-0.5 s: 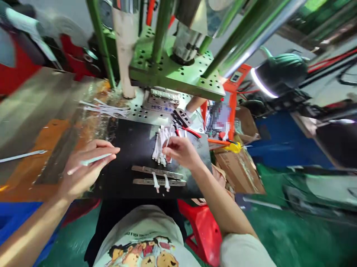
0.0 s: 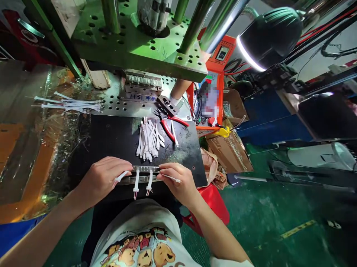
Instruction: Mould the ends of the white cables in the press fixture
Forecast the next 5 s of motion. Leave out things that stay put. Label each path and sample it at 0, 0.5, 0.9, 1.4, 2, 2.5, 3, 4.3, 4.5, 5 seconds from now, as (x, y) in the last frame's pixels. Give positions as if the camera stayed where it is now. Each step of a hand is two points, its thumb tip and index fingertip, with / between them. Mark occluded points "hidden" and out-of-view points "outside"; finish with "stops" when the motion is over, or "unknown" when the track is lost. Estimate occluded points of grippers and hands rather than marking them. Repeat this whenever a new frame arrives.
short white cable: (137, 182) (135, 182) (135, 182) (135, 182) (138, 169) (138, 89) stops
short white cable: (150, 182) (149, 182) (150, 181) (150, 182) (152, 168) (148, 90) stops
short white cable: (123, 176) (124, 185) (125, 181) (128, 181) (130, 170) (133, 86) stops
short white cable: (170, 177) (164, 176) (163, 177) (164, 176) (166, 164) (158, 90) (156, 92) stops
left hand: (127, 172)/(134, 170) (129, 172)/(133, 170) (129, 168)/(133, 164) (128, 168)/(132, 165) (122, 164)/(124, 165) (128, 75)/(137, 69) unknown
right hand: (157, 175)/(159, 175) (162, 171)/(159, 167) (161, 173)/(155, 173) (160, 172)/(158, 174) (170, 170)/(167, 168) unknown

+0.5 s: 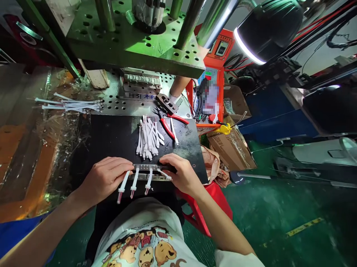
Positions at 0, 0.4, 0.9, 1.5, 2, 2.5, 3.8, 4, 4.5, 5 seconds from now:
short white cable: (135, 181) (134, 180) (135, 180) (137, 168) (136, 88) (138, 90) (138, 87) (138, 87) (138, 87) hidden
short white cable: (149, 180) (150, 179) (150, 180) (152, 167) (146, 90) (146, 91) (147, 90) (147, 90) (147, 90) hidden
short white cable: (124, 183) (125, 180) (128, 180) (130, 168) (131, 86) (132, 87) (132, 86) (132, 86) (132, 86) hidden
short white cable: (164, 174) (163, 175) (164, 175) (166, 163) (156, 89) (154, 91) (154, 91) (154, 91) (154, 91) hidden
left hand: (129, 171)/(133, 169) (128, 167)/(133, 163) (128, 167)/(132, 164) (122, 163)/(124, 165) (125, 75)/(135, 69) unknown
right hand: (162, 170)/(159, 165) (161, 171)/(154, 171) (159, 171)/(158, 173) (169, 168)/(166, 167) unknown

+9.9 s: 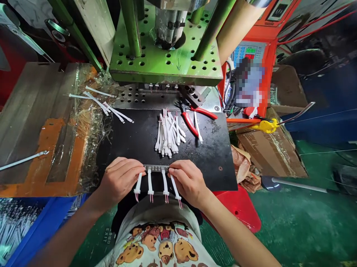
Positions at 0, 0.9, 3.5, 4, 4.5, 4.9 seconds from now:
short white cable: hidden (158, 80) (159, 191) stops
short white cable: hidden (169, 81) (176, 192) stops
short white cable: hidden (151, 80) (150, 191) stops
short white cable: hidden (176, 82) (188, 191) stops
short white cable: (150, 184) (149, 188) (157, 81) (158, 79) stops
short white cable: (165, 184) (163, 188) (169, 81) (170, 80) stops
short white cable: (139, 182) (139, 187) (152, 80) stops
short white cable: (175, 187) (174, 188) (176, 81) (177, 79) stops
left hand: (141, 172)/(145, 170) (146, 63)/(151, 58) unknown

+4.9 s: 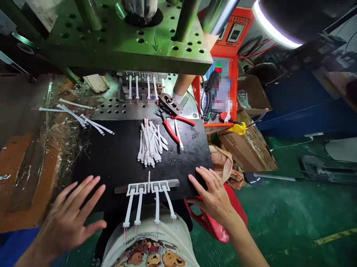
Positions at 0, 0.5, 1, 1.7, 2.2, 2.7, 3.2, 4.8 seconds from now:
slotted metal fixture bar: (147, 186) (147, 186) (147, 186) (147, 186) (150, 185) (155, 186) (149, 187) (149, 187)
short white cable: (157, 207) (157, 207) (157, 207) (157, 205) (134, 195) (144, 199) hidden hidden
white plastic moulding runner: (149, 185) (149, 185) (149, 185) (149, 184) (170, 151) (246, 174) (227, 169) (202, 156)
left hand: (105, 214)/(105, 187) (81, 203)/(100, 183) (81, 200)/(101, 184) (122, 187)/(128, 183) (120, 192)/(129, 183) (132, 206)/(139, 189) (137, 171)/(141, 174) (164, 133)/(169, 129)
right hand: (190, 194)/(189, 177) (197, 185)/(189, 174) (197, 185)/(189, 173) (166, 185)/(161, 186) (188, 132)/(180, 128) (249, 173)/(251, 172) (247, 168)/(247, 164) (220, 175)/(221, 175)

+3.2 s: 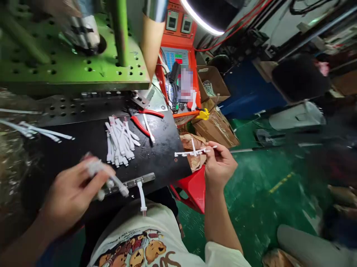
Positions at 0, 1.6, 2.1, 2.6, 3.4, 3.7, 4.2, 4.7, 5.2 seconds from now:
slotted metal fixture bar: (128, 185) (128, 185) (128, 185) (128, 185) (128, 185) (128, 185) (128, 185) (128, 185) (121, 188)
white plastic moulding runner: (194, 152) (162, 144) (205, 136) hidden hidden hidden hidden hidden hidden
short white cable: hidden hidden hidden hidden (97, 150) (63, 172) (21, 151) (56, 202) (109, 220)
short white cable: hidden hidden hidden hidden hidden hidden (34, 153) (135, 166) (133, 208)
left hand: (103, 174)/(110, 175) (123, 128)/(131, 123) (84, 138)/(96, 134) unknown
right hand: (208, 147)/(208, 144) (180, 158)/(178, 157) (224, 141)/(223, 141) (160, 181)/(157, 167) (101, 136)/(101, 135) (52, 138)/(62, 133) (56, 159)/(66, 160) (123, 181)/(121, 178) (130, 194)/(122, 193)

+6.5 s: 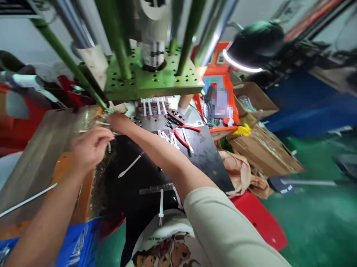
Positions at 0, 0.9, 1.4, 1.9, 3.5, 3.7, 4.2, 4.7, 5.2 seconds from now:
slotted metal fixture bar: (159, 188) (168, 187) (167, 185) (167, 185) hidden (131, 143) hidden hidden hidden
short white cable: (150, 108) (150, 108) (150, 108) (150, 110) hidden (175, 192) stops
short white cable: (158, 107) (158, 107) (158, 107) (159, 109) hidden (189, 188) stops
short white cable: (144, 108) (144, 108) (144, 108) (145, 110) hidden (167, 195) stops
short white cable: (164, 106) (164, 106) (164, 106) (165, 109) hidden (199, 186) stops
white plastic moulding runner: (153, 100) (153, 100) (153, 100) hidden (176, 174) (176, 178) stops
short white cable: (161, 203) (161, 208) (161, 204) (161, 204) hidden (111, 159) (149, 109) stops
short white cable: (177, 196) (179, 203) (178, 201) (178, 201) hidden (132, 154) (161, 107) (159, 110) (159, 107)
short white cable: (95, 132) (149, 209) (156, 205) (156, 205) hidden (104, 159) (145, 109) stops
short white cable: hidden (191, 206) (187, 202) (187, 202) hidden (145, 153) (167, 107) (164, 110) hidden
left hand: (111, 135)/(112, 136) (153, 194)/(158, 189) (145, 159)/(155, 153) (141, 95)/(145, 98) unknown
right hand: (110, 120)/(112, 126) (184, 189)/(177, 188) (180, 145)/(176, 142) (164, 93)/(163, 91) (195, 173)/(188, 170) (192, 158)/(184, 156) unknown

